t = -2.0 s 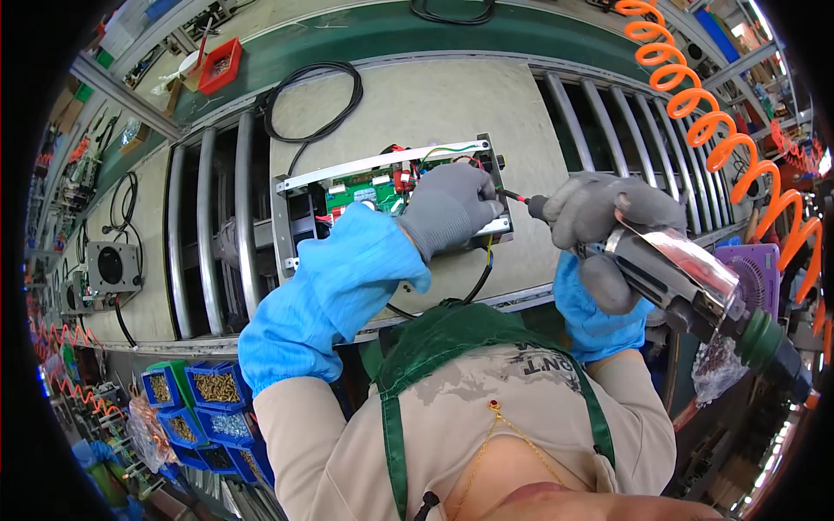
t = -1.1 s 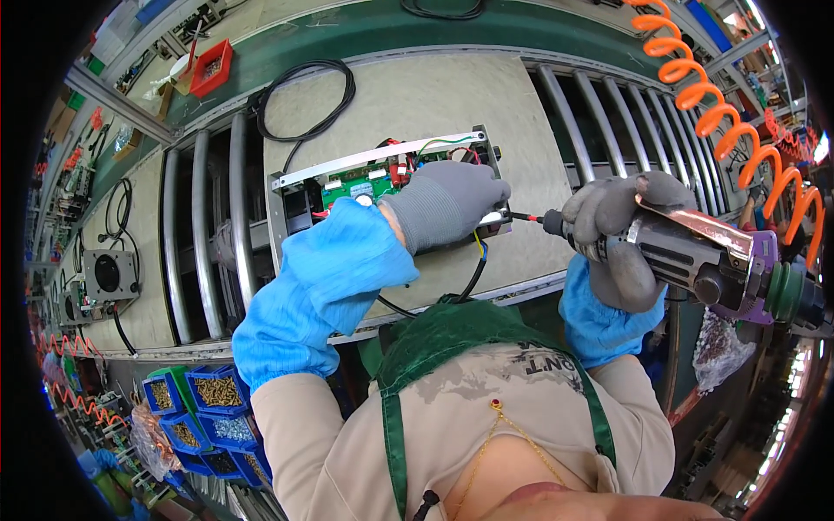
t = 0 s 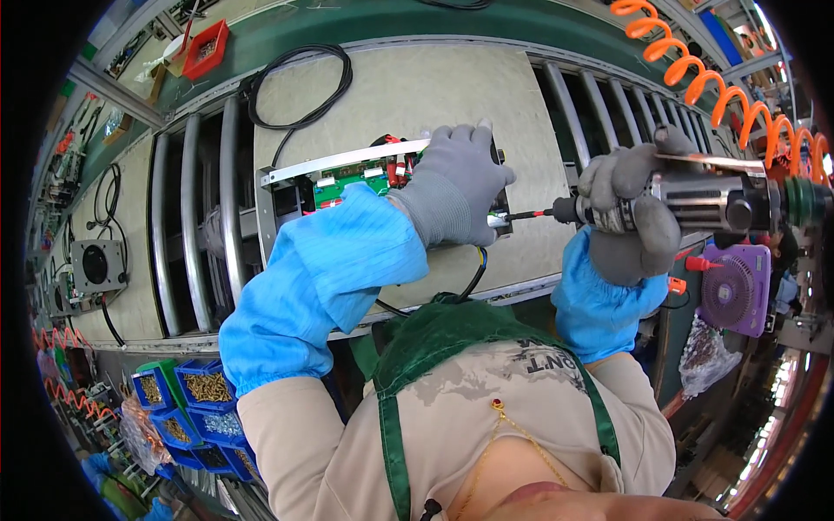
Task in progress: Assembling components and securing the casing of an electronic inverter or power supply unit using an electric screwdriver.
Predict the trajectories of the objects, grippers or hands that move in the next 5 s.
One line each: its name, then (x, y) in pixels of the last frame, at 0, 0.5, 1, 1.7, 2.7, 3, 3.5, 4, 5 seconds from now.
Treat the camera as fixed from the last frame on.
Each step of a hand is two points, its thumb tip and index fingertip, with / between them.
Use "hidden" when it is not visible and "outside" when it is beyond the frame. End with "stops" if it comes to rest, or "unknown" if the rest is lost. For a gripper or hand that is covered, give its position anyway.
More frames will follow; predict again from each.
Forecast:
pneumatic screwdriver: (684, 204) (681, 213) (682, 223) (678, 215) (644, 170) (642, 170) (692, 228) (690, 211) (665, 160)
orange coiled air hose: (717, 94) (692, 123) (711, 101) (709, 71) (647, 46) (647, 32) (667, 63) (695, 73) (655, 31)
left hand: (490, 231)/(497, 176) (490, 236)/(504, 174) (487, 223)/(507, 177) (503, 209)/(512, 170) (402, 275)/(397, 272) (403, 276)/(400, 270) (392, 276)/(395, 248) (413, 264)/(405, 228) (411, 245)/(403, 211)
right hand: (635, 206)/(655, 114) (614, 204)/(652, 118) (599, 216)/(632, 125) (585, 221)/(614, 129) (590, 193)/(585, 74) (595, 190)/(576, 74) (713, 263)/(734, 108) (724, 231)/(726, 76) (691, 175)/(675, 49)

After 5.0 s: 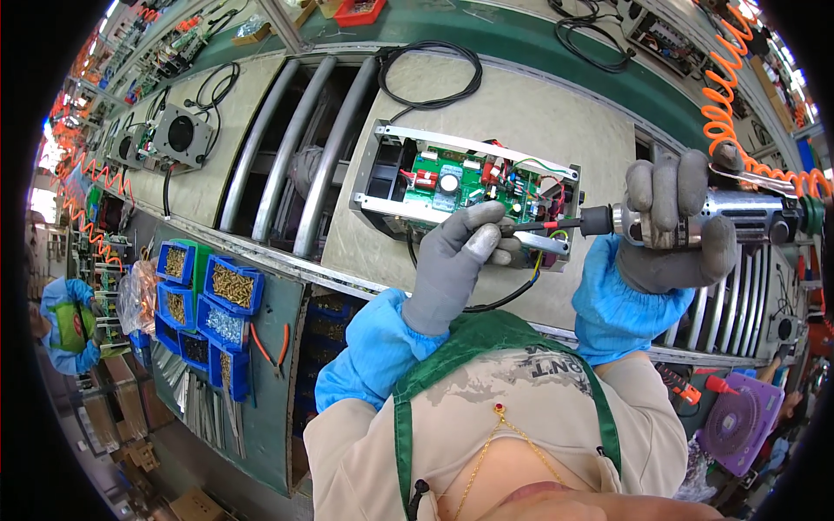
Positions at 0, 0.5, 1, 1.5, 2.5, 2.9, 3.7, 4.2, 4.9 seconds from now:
pneumatic screwdriver: (710, 218) (607, 110) (606, 188) (665, 164) (650, 71) (594, 12) (544, 35) (563, 14) (628, 52)
open inverter unit with metal rails: (467, 193) (475, 197) (488, 196) (494, 203) (507, 203) stops
orange coiled air hose: (723, 117) (647, 22) (631, 59) (662, 53) (665, 14) (698, 42) (642, 6) hidden hidden
left hand: (491, 234)/(496, 205) (369, 182)/(362, 169) (406, 122)/(417, 108) (510, 125)/(489, 101) (533, 138)/(512, 103) (530, 139)/(510, 104) (425, 126)/(409, 95) (452, 277)/(447, 262) (376, 241)/(376, 235)
right hand: (727, 235)/(735, 135) (646, 97)/(628, 72) (642, 165)/(623, 169) (696, 159)/(686, 123) (622, 62)/(626, 23) (543, 22)/outside outside outside (635, 37)/outside

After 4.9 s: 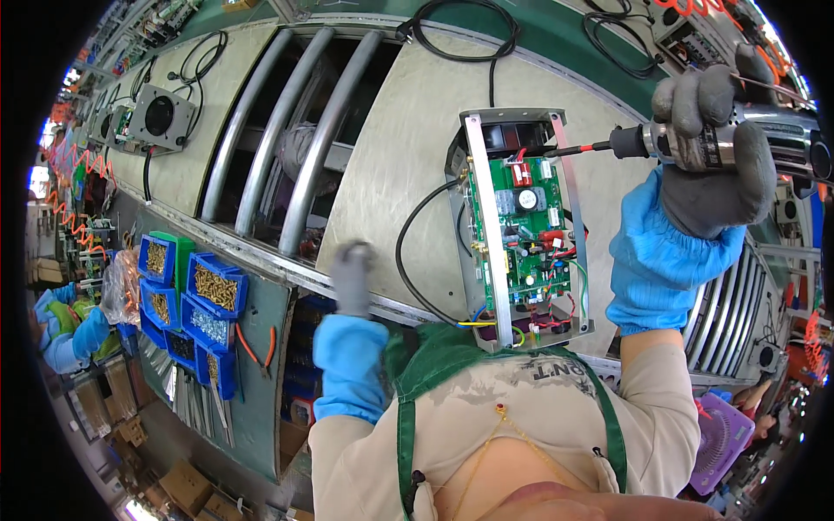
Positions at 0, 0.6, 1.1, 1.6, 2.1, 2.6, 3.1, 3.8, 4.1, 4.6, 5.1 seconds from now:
pneumatic screwdriver: (730, 141) (692, 128) (670, 145) (679, 127) (700, 147) (724, 180) (756, 208) (717, 124) (666, 56) (619, 62) outside
teal-handled pick tool: hidden hidden hidden hidden hidden (235, 372) (332, 118) (401, 65) (401, 61) (394, 62) (393, 66)
orange coiled air hose: hidden (741, 25) outside outside outside (758, 57) (789, 94) (771, 70) (785, 118) (791, 123) outside
left hand: (370, 249)/(370, 241) (453, 187)/(468, 169) (464, 192)/(476, 176) (272, 314)/(262, 305) (252, 381)/(244, 379) (224, 360)/(215, 342) (394, 112)/(396, 104) (441, 77)/(438, 85) (438, 71)/(431, 80) (440, 73)/(434, 81) (442, 76)/(437, 86)
right hand: (748, 132)/(722, 33) (733, 124)/(697, 30) (723, 145)/(682, 30) (725, 120)/(701, 77) (758, 144)/(732, 120) (780, 193)/(771, 110) (786, 224)/(784, 134) (732, 121)/(715, 41) (628, 37)/outside (498, 87)/(485, 13) (477, 3)/outside

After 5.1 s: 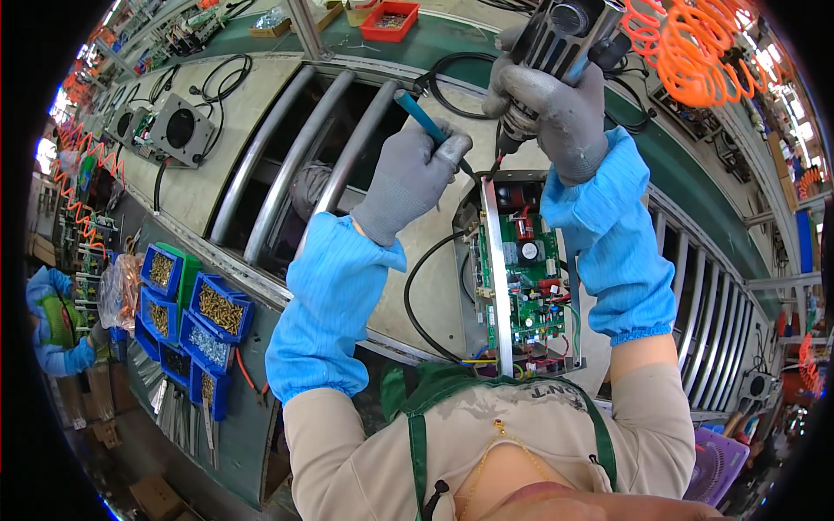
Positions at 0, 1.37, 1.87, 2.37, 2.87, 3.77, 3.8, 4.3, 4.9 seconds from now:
pneumatic screwdriver: (554, 52) (715, 290) (675, 407) (565, 410) (568, 413) (561, 421) (558, 419) stops
teal-handled pick tool: (430, 128) hidden (246, 417) (246, 417) hidden hidden hidden hidden hidden
beige pallet board: (443, 228) (443, 228) (443, 228) (443, 228) (443, 228) (443, 228) (443, 228) (500, 250) (567, 259)
orange coiled air hose: (697, 65) (743, 142) (745, 250) (712, 281) (690, 313) (666, 349) (663, 342) (695, 350) (726, 315)
left hand: (465, 138)/(458, 145) (222, 397)/(220, 396) (449, 330)/(453, 319) (400, 330)/(400, 318) (247, 330)/(244, 316) (371, 292)/(371, 277) (370, 287)/(369, 271) (353, 243)/(349, 236) (496, 219)/(494, 203)
right hand: (507, 82)/(498, 47) (808, 299)/(814, 250) (692, 412)/(693, 365) (574, 398)/(576, 392) (581, 406)/(584, 393) (550, 410)/(563, 401) (550, 410)/(563, 402) (479, 390)/(479, 372) (645, 386)/(671, 389)

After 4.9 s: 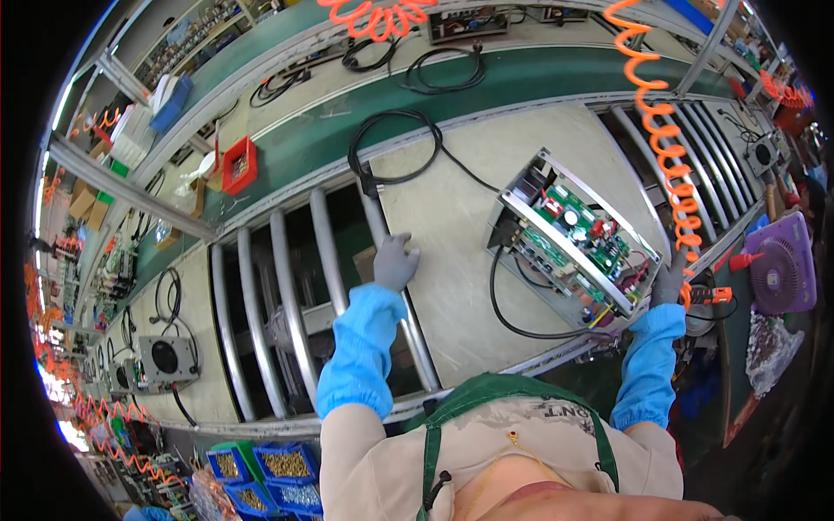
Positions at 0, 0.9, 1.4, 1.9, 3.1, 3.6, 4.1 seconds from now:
open inverter unit with loose wires: (162, 361) (162, 361) (162, 361) (162, 361) (162, 361) (159, 359) (187, 358)
beige pallet board: (502, 228) (539, 217) (556, 218) (607, 185) hidden (674, 175) (674, 175)
beige pallet board: (185, 339) (185, 339) (185, 339) (185, 339) (185, 339) (187, 334) (224, 336)
orange coiled air hose: (665, 143) (723, 142) (705, 130) (667, 141) (626, 171) stops
left hand: (417, 251)/(408, 240) (506, 212)/(499, 205) (472, 298)/(460, 305) (574, 277)/(572, 275) (219, 349)/(222, 345) (198, 367)/(197, 372) (244, 362)/(238, 362)
right hand: (657, 262)/(684, 242) (716, 293)/(733, 280) (712, 310)/(730, 278) (670, 328)/(678, 298) (339, 368)/(337, 349) (424, 373)/(425, 352) (409, 372)/(405, 355)

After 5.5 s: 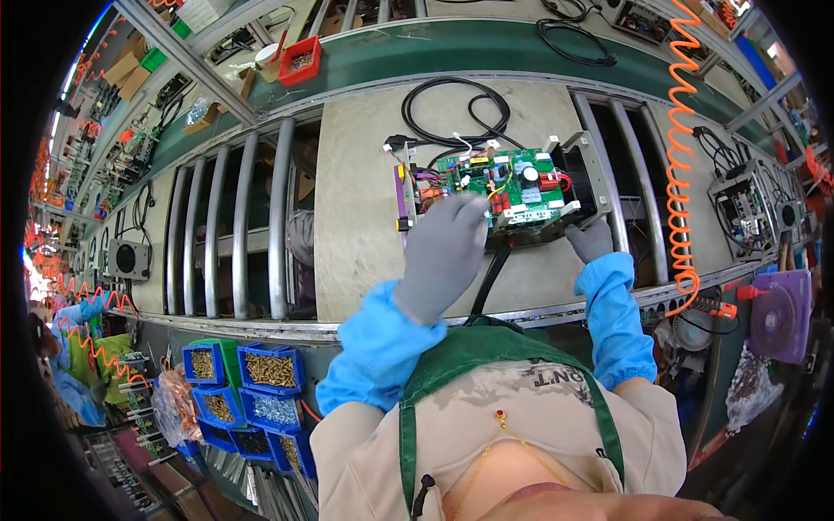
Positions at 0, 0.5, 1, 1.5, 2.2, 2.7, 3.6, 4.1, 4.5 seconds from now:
open inverter unit with loose wires: (502, 193) (501, 191) (497, 191) (484, 187) stops
left hand: (488, 228)/(482, 209) (475, 208)/(474, 195) (472, 208)/(470, 192) (456, 282)/(459, 268) (460, 278)/(463, 261) (449, 232)/(457, 229) (453, 235)/(453, 227) (453, 244)/(455, 237) (459, 245)/(459, 230)
right hand: (567, 226)/(569, 219) (563, 229)/(574, 228) (558, 243)/(568, 225) (533, 264)/(521, 239) (466, 175)/(454, 164) (432, 215)/(422, 207) (463, 221)/(452, 214) (461, 208)/(463, 204) (458, 216)/(457, 213)

